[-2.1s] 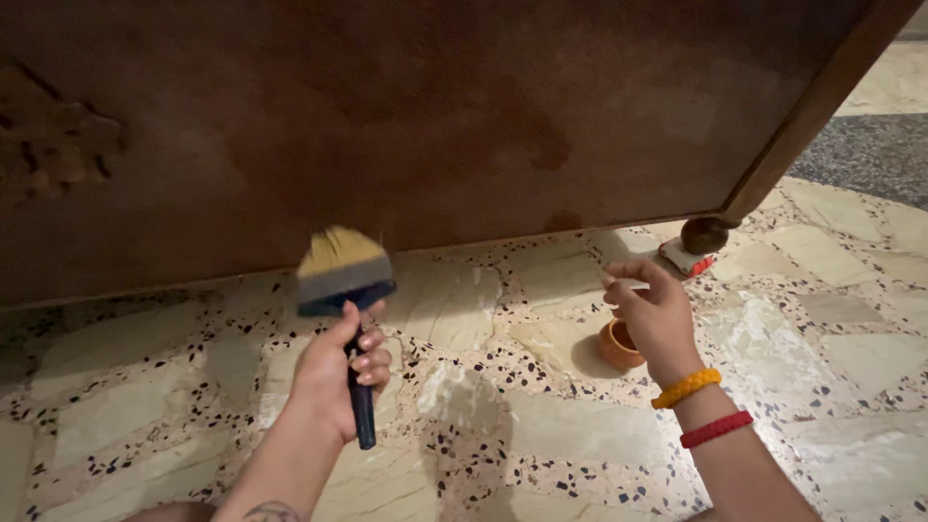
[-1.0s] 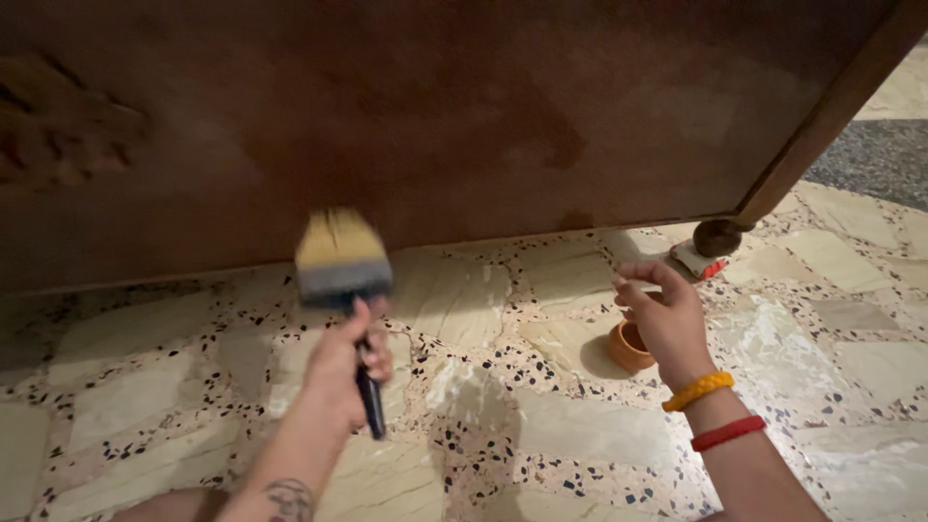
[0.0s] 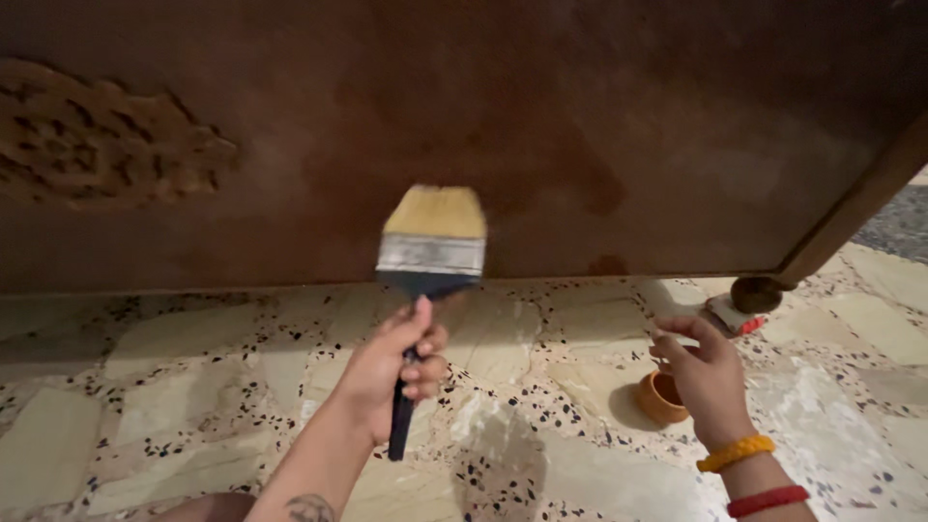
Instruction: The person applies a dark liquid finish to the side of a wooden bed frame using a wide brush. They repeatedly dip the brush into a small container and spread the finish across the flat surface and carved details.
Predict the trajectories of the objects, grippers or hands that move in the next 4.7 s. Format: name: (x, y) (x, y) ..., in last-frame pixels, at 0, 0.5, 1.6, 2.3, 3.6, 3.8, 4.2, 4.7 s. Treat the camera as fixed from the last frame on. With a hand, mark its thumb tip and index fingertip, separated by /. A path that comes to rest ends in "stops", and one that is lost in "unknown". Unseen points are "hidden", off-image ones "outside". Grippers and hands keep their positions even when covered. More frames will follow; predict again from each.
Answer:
wide paintbrush with dark handle: (426, 286) (419, 294) (416, 308) (423, 290) (415, 363) (415, 267) (437, 323) (413, 343)
left hand: (418, 304)/(443, 317) (420, 318)/(444, 318) (416, 326)/(439, 329) (436, 311)/(443, 326) (434, 343)/(431, 357) (409, 310)/(432, 283) (449, 338)/(453, 343) (434, 338)/(433, 352)

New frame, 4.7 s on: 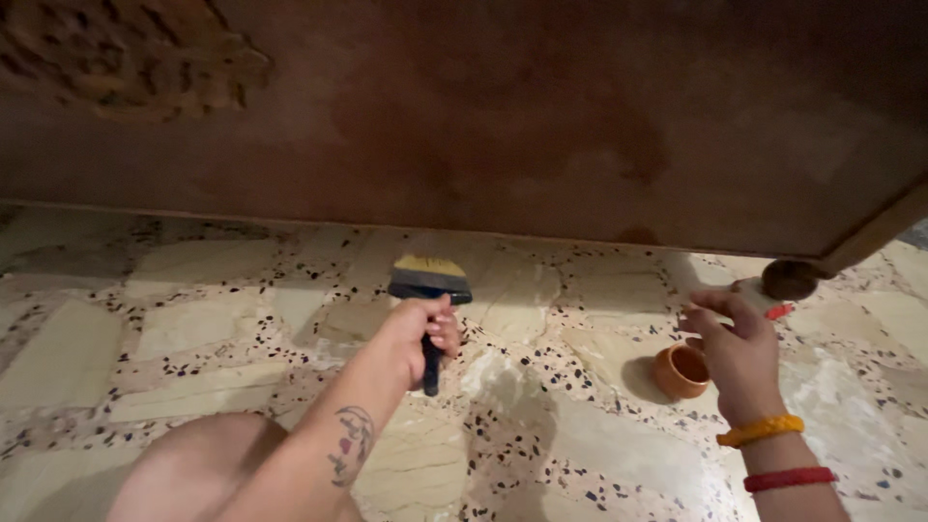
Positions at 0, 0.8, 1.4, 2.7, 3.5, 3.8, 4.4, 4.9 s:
wide paintbrush with dark handle: (431, 300) (451, 265) (467, 258) (585, 270) (465, 250) (503, 241) (727, 233) (689, 252)
left hand: (451, 297)/(449, 310) (445, 263)/(463, 284) (457, 270)/(474, 286) (471, 370)/(470, 348) (146, 407)/(165, 347) (262, 188)/(264, 133) (473, 216)/(459, 199) (441, 200)/(416, 165)
right hand: (698, 312)/(693, 296) (696, 307)/(693, 293) (699, 307)/(697, 297) (576, 331)/(575, 326) (484, 323)/(474, 307) (517, 322)/(516, 306) (697, 301)/(743, 239) (661, 313)/(705, 252)

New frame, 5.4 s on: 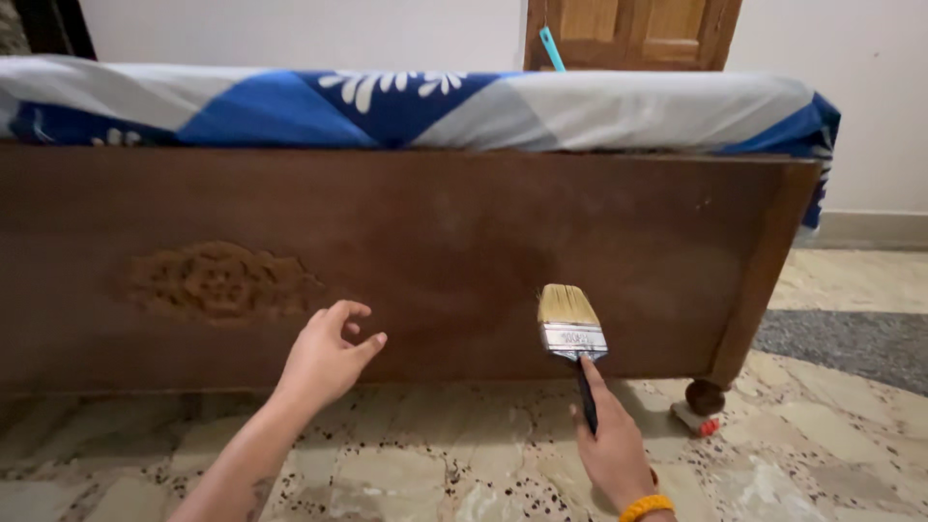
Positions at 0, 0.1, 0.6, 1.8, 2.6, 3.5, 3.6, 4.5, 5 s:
wide paintbrush with dark handle: (577, 355) (582, 337) (543, 345) (614, 353) (568, 365) (595, 364) (580, 396) (570, 401) (560, 434)
left hand: (382, 338)/(363, 313) (381, 335)/(361, 309) (414, 300)/(390, 284) (448, 371)/(441, 310) (426, 410)/(416, 346) stops
right hand: (575, 408)/(589, 353) (576, 395)/(593, 339) (553, 407)/(569, 345) (611, 393)/(617, 339) (564, 384)/(557, 340) (591, 392)/(599, 360) (578, 413)/(584, 383) (566, 419)/(571, 388) (566, 444)/(569, 421)

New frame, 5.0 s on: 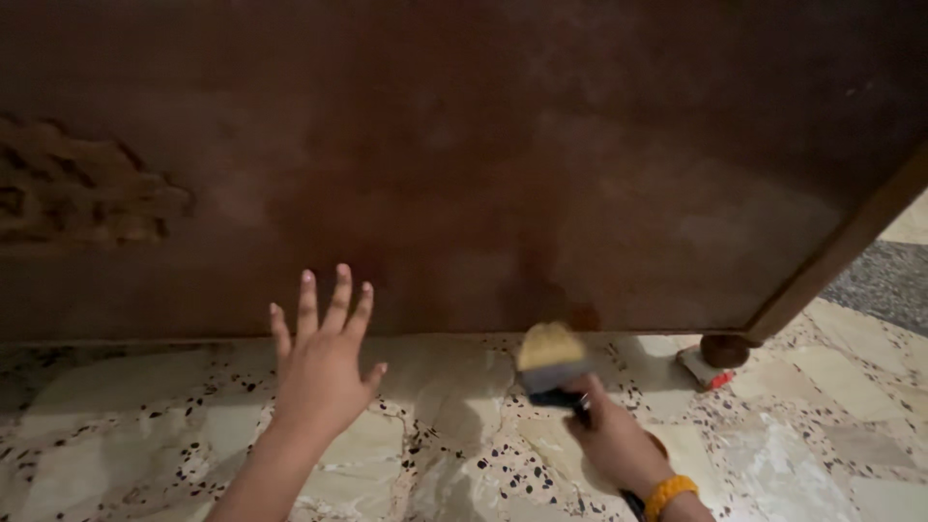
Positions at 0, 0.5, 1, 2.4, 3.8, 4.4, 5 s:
wide paintbrush with dark handle: (561, 393) (555, 359) (514, 361) (660, 361) (680, 359) (541, 361) (610, 328)
left hand: (384, 365)/(370, 280) (380, 363)/(369, 281) (372, 349)/(374, 278) (366, 344)/(370, 280) (372, 342)/(365, 285) (369, 346)/(359, 286) (391, 344)/(373, 265)
right hand: (569, 408)/(572, 376) (555, 392)/(563, 364) (516, 398)/(524, 355) (663, 385)/(670, 365) (693, 354)/(694, 363) (549, 387)/(555, 372) (617, 348)/(616, 352)

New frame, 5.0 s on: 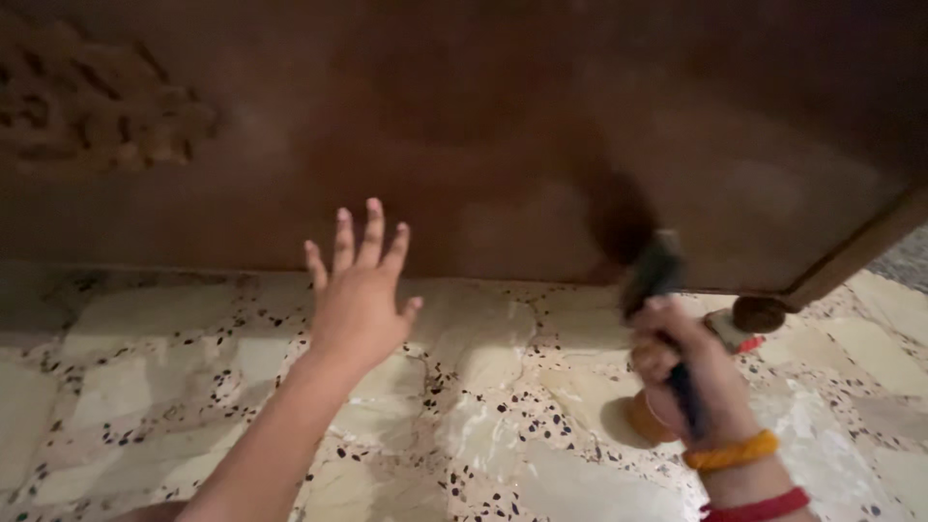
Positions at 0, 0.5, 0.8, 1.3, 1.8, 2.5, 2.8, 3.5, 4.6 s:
wide paintbrush with dark handle: (651, 290) (724, 312) (669, 297) (705, 299) (567, 301) (641, 282) (645, 271) (619, 266) (744, 255)
left hand: (422, 297)/(404, 216) (411, 308)/(395, 221) (408, 308)/(397, 222) (407, 307)/(397, 221) (395, 310)/(403, 222) (398, 313)/(399, 221) (403, 315)/(405, 224) (393, 281)/(389, 189) (365, 269)/(358, 156)
right hand: (657, 311)/(655, 315) (735, 296)/(743, 311) (688, 304)/(684, 310) (728, 297)/(726, 301) (593, 353)/(578, 298) (658, 337)/(641, 297) (658, 329)/(645, 269) (648, 304)/(603, 292) (731, 335)/(765, 293)

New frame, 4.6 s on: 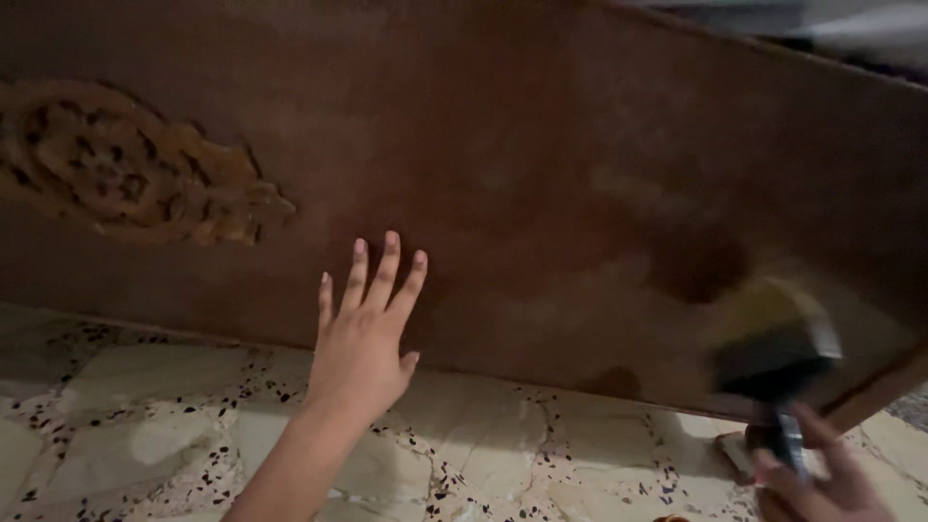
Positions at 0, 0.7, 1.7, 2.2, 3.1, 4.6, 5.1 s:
wide paintbrush with dark handle: (774, 377) (608, 329) (682, 312) (607, 351) (746, 333) (858, 325) (820, 344)
left hand: (412, 356)/(425, 249) (514, 299)/(583, 188) (588, 223)/(701, 134) (592, 236)/(702, 141) (587, 211)/(706, 138) (569, 209)/(691, 144) (571, 217)/(689, 143)
right hand: (763, 461)/(795, 419) (634, 388)/(633, 349) (691, 403)/(704, 349) (661, 392)/(644, 368) (746, 424)/(769, 371) (839, 421)/(858, 355) (811, 424)/(829, 382)

